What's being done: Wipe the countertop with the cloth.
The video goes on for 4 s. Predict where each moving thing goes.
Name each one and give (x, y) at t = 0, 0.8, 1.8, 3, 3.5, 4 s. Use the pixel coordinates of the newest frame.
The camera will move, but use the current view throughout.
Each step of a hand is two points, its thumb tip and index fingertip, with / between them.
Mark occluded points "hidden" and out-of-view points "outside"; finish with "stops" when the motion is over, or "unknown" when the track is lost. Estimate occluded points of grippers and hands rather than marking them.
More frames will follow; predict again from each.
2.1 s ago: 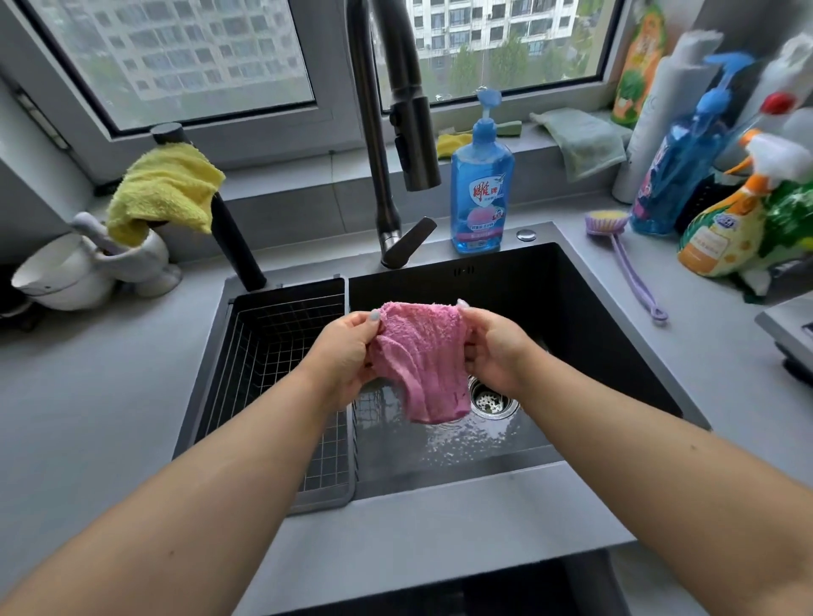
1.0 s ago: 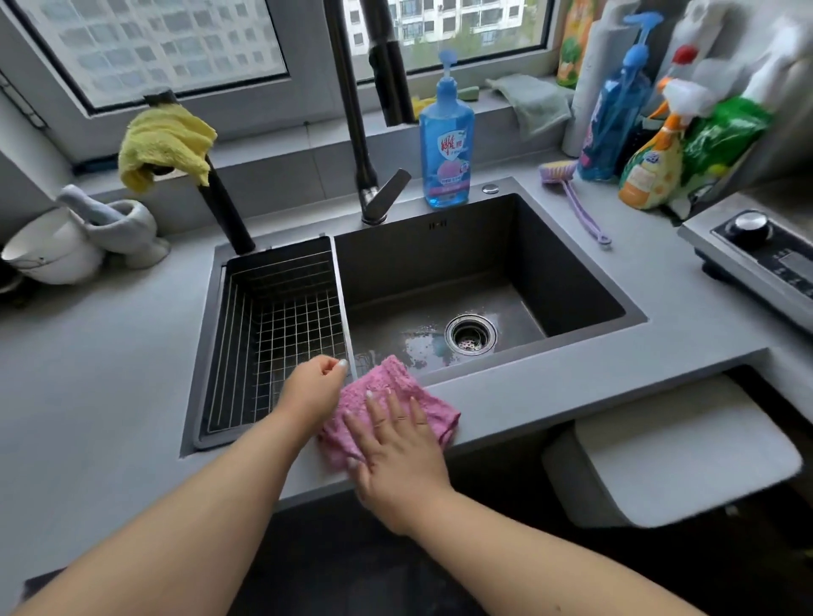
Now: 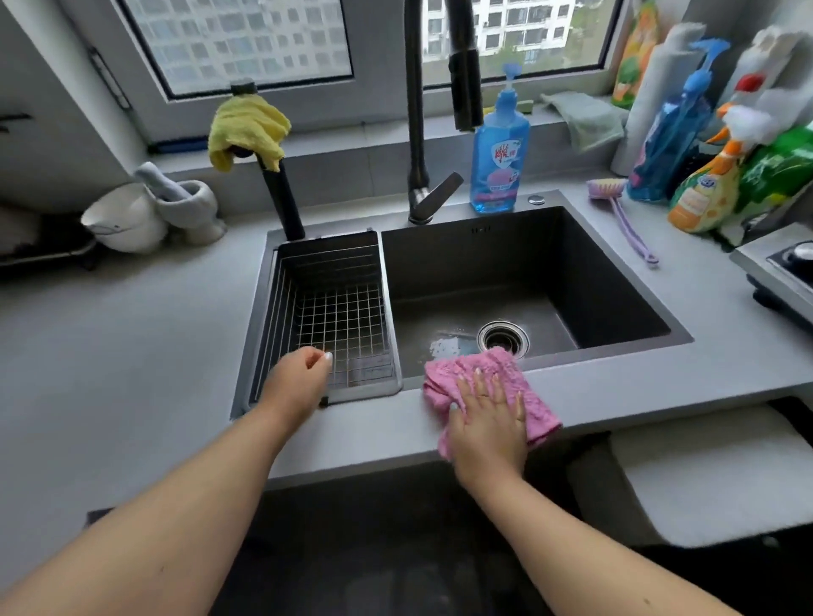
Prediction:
pink cloth: (489, 401) (208, 426) (250, 254) (181, 281) (42, 394) (36, 384)
left hand: (328, 350)/(333, 367) (114, 386)/(127, 386) (118, 351)/(115, 350) outside outside outside
right hand: (455, 398)/(462, 367) (164, 464)/(163, 419) (220, 252)/(253, 234) (131, 297)/(160, 267) (15, 430)/(14, 412) outside

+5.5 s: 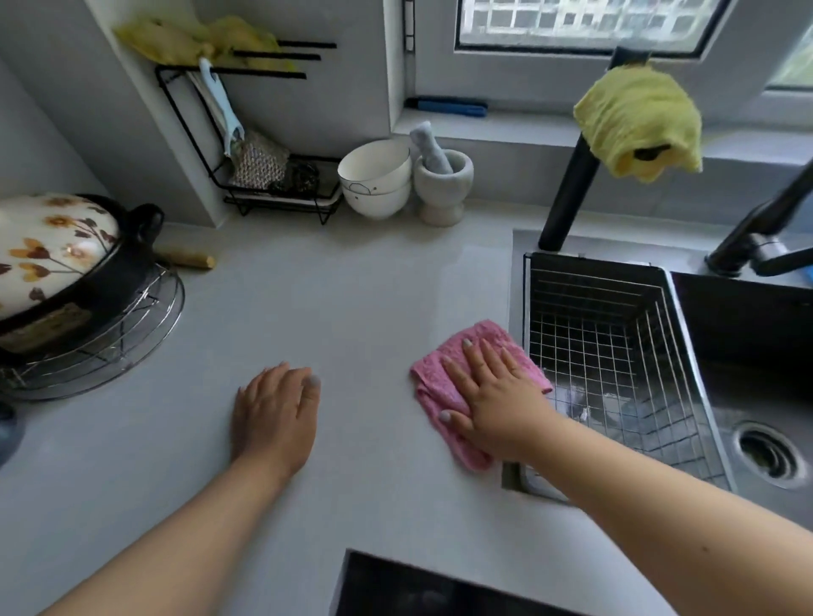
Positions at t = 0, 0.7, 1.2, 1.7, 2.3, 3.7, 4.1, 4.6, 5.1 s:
pink cloth: (478, 387) (494, 247) (498, 245) (495, 371) (647, 321) (621, 217) (697, 224) (695, 242) (742, 308)
left hand: (310, 379)/(306, 380) (437, 308)/(409, 301) (438, 305)/(408, 311) (425, 316)/(408, 302) (598, 289)/(593, 305) (562, 286)/(538, 280) (562, 286)/(538, 283) (560, 289)/(535, 289) (565, 293)/(544, 284)
right hand: (436, 409)/(442, 349) (462, 250)/(476, 220) (472, 250)/(484, 221) (481, 381)/(473, 359) (706, 262)/(631, 283) (593, 234)/(602, 215) (641, 235)/(679, 228) (660, 248)/(671, 253) (779, 270)/(715, 306)

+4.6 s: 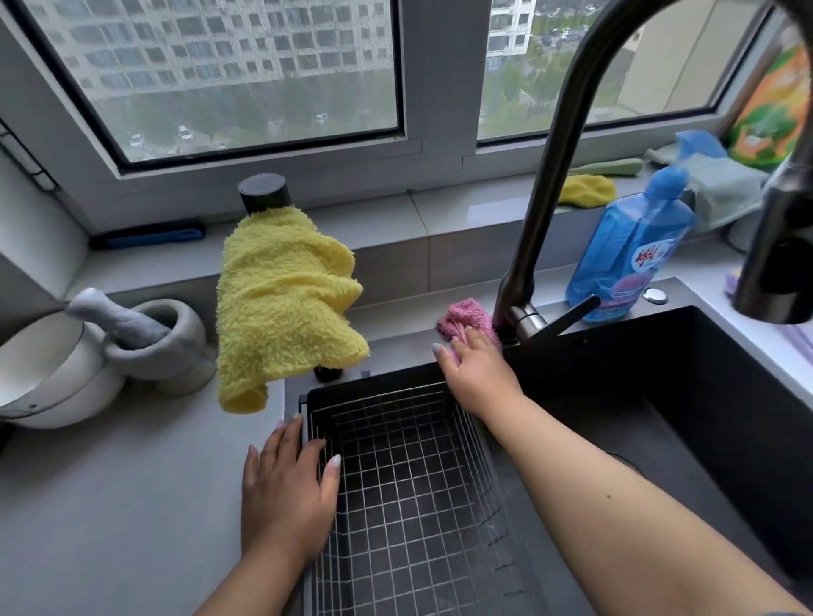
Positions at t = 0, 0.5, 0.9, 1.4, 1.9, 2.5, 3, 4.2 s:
pink cloth: (467, 324) (522, 406) (456, 519) outside outside outside outside outside
left hand: (333, 456)/(325, 438) (340, 459)/(330, 431) (468, 490)/(468, 482) outside/(499, 601) outside outside outside outside
right hand: (435, 347)/(455, 334) (534, 362)/(502, 402) outside/(427, 511) (508, 585)/(498, 565) outside outside outside outside

